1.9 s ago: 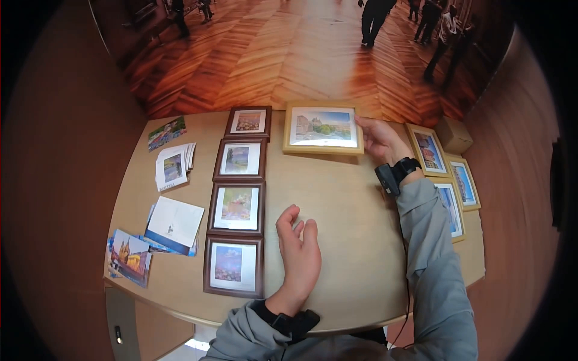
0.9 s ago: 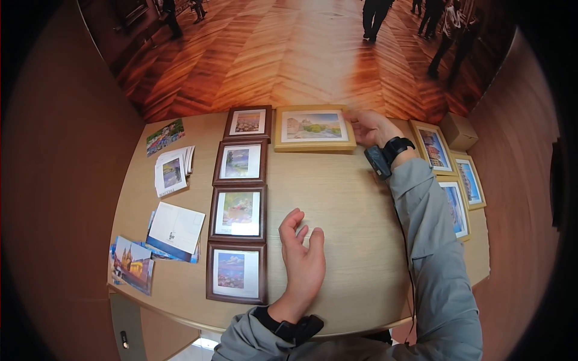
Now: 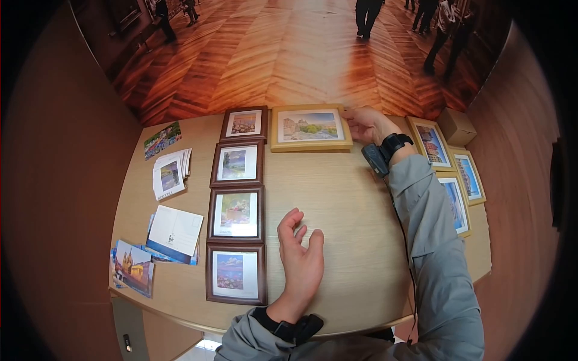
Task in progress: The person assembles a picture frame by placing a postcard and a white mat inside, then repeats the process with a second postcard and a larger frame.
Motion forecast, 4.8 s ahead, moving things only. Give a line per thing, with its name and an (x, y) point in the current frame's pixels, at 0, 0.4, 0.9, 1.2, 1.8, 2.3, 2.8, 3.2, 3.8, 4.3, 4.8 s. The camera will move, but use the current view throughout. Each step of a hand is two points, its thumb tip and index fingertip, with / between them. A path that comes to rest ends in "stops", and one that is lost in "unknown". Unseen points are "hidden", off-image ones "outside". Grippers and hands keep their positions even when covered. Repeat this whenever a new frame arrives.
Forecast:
right hand: (340, 111)/(336, 116) (340, 110)/(337, 115) (341, 112)/(338, 115) (341, 113)/(339, 116) (340, 121)/(350, 126) (339, 122)/(346, 125) (339, 119)/(347, 124) (352, 130)/(361, 143) (378, 241)/(380, 240) (378, 240)/(378, 240) (378, 235)/(380, 237)

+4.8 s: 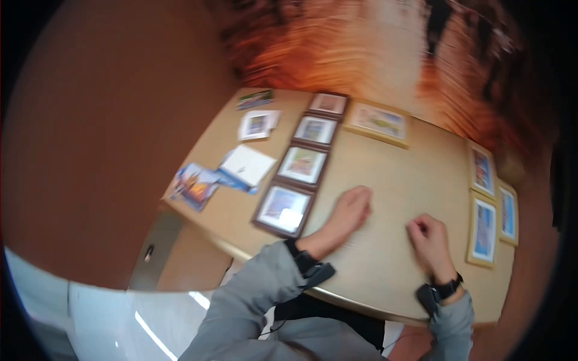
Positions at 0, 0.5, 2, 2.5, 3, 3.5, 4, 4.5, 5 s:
yellow wooden frame: (483, 229) (483, 229) (469, 229) (404, 230) (392, 235) (388, 238) (396, 232) (396, 217) (406, 181)
clear plastic pane: hidden hidden hidden (404, 230) (392, 235) stops
white mat: (483, 229) (483, 229) (472, 228) (411, 227) (404, 230) (402, 232) (418, 237) stops
blue coastal town postcard: (483, 229) (483, 229) (473, 226) (411, 227) (404, 230) (402, 232) (418, 237) stops
left hand: (368, 192)/(367, 205) (376, 199)/(361, 213) (377, 209)/(360, 223) (371, 198)/(366, 197) (369, 211)/(364, 193) (367, 211)/(358, 198) (362, 202)/(354, 195) (385, 206)/(379, 201) (390, 207)/(391, 200)
right hand: (411, 223)/(412, 227) (412, 225)/(413, 228) (452, 230)/(459, 228) (394, 261)/(399, 258) (393, 264)/(399, 257) (424, 231)/(434, 233) (444, 218)/(443, 221) (396, 243)/(388, 251) (438, 214)/(430, 229)

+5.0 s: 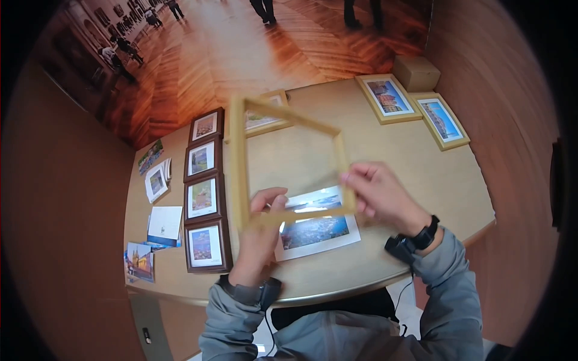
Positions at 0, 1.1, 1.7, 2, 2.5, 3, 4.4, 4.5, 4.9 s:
yellow wooden frame: (289, 162) (327, 172) stops
clear plastic pane: (314, 223) (317, 240) (272, 189) (293, 222) (317, 173) (322, 172) stops
left hand: (283, 198)/(284, 189) (303, 264)/(303, 208) (290, 229)/(289, 185) (282, 236)/(294, 171) (275, 199)/(257, 168) (295, 210)/(288, 180) (281, 209)/(288, 189) (283, 210)/(291, 191) (286, 211)/(292, 195)
right hand: (340, 175)/(342, 194) (362, 163)/(377, 169) (326, 207)/(323, 207) (313, 221)/(303, 227) (357, 147)/(354, 158) (353, 151)/(353, 160) (351, 147)/(354, 153) stops

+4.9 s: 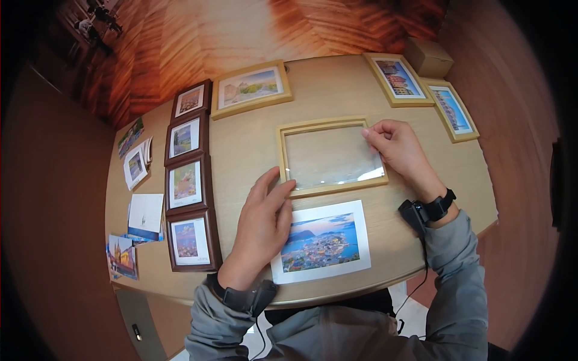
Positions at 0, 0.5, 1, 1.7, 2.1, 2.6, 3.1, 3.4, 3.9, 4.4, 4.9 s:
white mat: (320, 242) (320, 242) (318, 241) (314, 241) (316, 243) (327, 218) (253, 250) (247, 260) (297, 148) (298, 149) (302, 146)
left hand: (284, 202)/(292, 183) (287, 202)/(288, 182) (288, 231)/(278, 212) (281, 225)/(280, 213) (284, 221)/(283, 216) (267, 203)/(267, 196) (255, 205)/(262, 197) (262, 204)/(271, 189) (228, 173)/(281, 166) (259, 179)/(277, 167) (267, 179)/(281, 167)
right hand: (362, 133)/(366, 140) (369, 136)/(379, 137) (365, 143)/(376, 150) (365, 142)/(375, 151) (364, 148)/(371, 155) (349, 225)/(333, 207) (308, 244)/(303, 245) (316, 235)/(315, 247) (355, 157)/(355, 169) (355, 157)/(353, 166) (351, 167)/(353, 160)

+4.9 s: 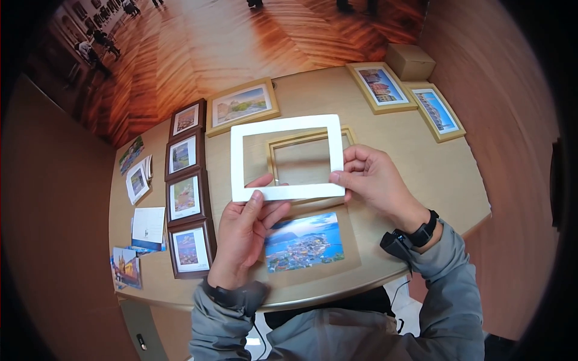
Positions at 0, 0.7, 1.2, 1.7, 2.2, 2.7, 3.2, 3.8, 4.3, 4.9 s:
white mat: (287, 158) (323, 158) (320, 160) (318, 163) (319, 164) (313, 163) stops
blue coastal town postcard: (304, 243) (304, 243) (304, 243) (304, 243) (304, 243) (304, 243) (302, 238) (300, 231) (284, 214) (144, 237)
left hand: (255, 189)/(268, 178) (262, 194)/(266, 185) (270, 199)/(273, 194) (271, 200)/(275, 195) (279, 201)/(281, 194) (277, 211)/(272, 205) (285, 249)/(278, 218) (283, 238)/(275, 212) (263, 213)/(257, 197) (113, 233)/(108, 224)
right hand: (331, 174)/(333, 167) (360, 163)/(363, 159) (356, 156)/(357, 160) (359, 155)/(363, 163) (360, 160)/(368, 160) (357, 164)/(364, 161) (346, 178)/(351, 176) (344, 177)/(349, 176) (349, 171)/(356, 175) (352, 165)/(359, 172)

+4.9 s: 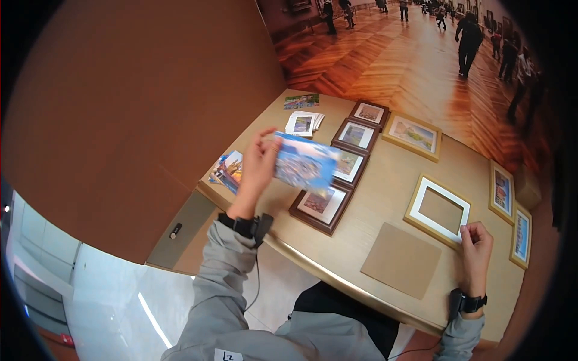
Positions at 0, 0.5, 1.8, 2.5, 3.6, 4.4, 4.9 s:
blue coastal town postcard: (305, 163) (281, 148) (430, 235) (430, 235) (428, 234) (417, 243) (417, 243)
white-backed townscape postcard: (292, 162) (292, 162) (293, 158) (281, 152) (228, 169) (235, 168) (235, 168)
left hand: (280, 140)/(278, 131) (260, 129)/(257, 127) (302, 177)/(285, 166) (290, 160)/(285, 163) (216, 165)/(205, 162) (309, 208)/(310, 201) (302, 193)/(299, 184)
right hand: (463, 227)/(463, 234) (462, 227)/(463, 234) (438, 235)/(435, 237) (438, 234)/(435, 236) (436, 234)/(434, 236) (425, 243)/(422, 242) (424, 245)/(422, 243)

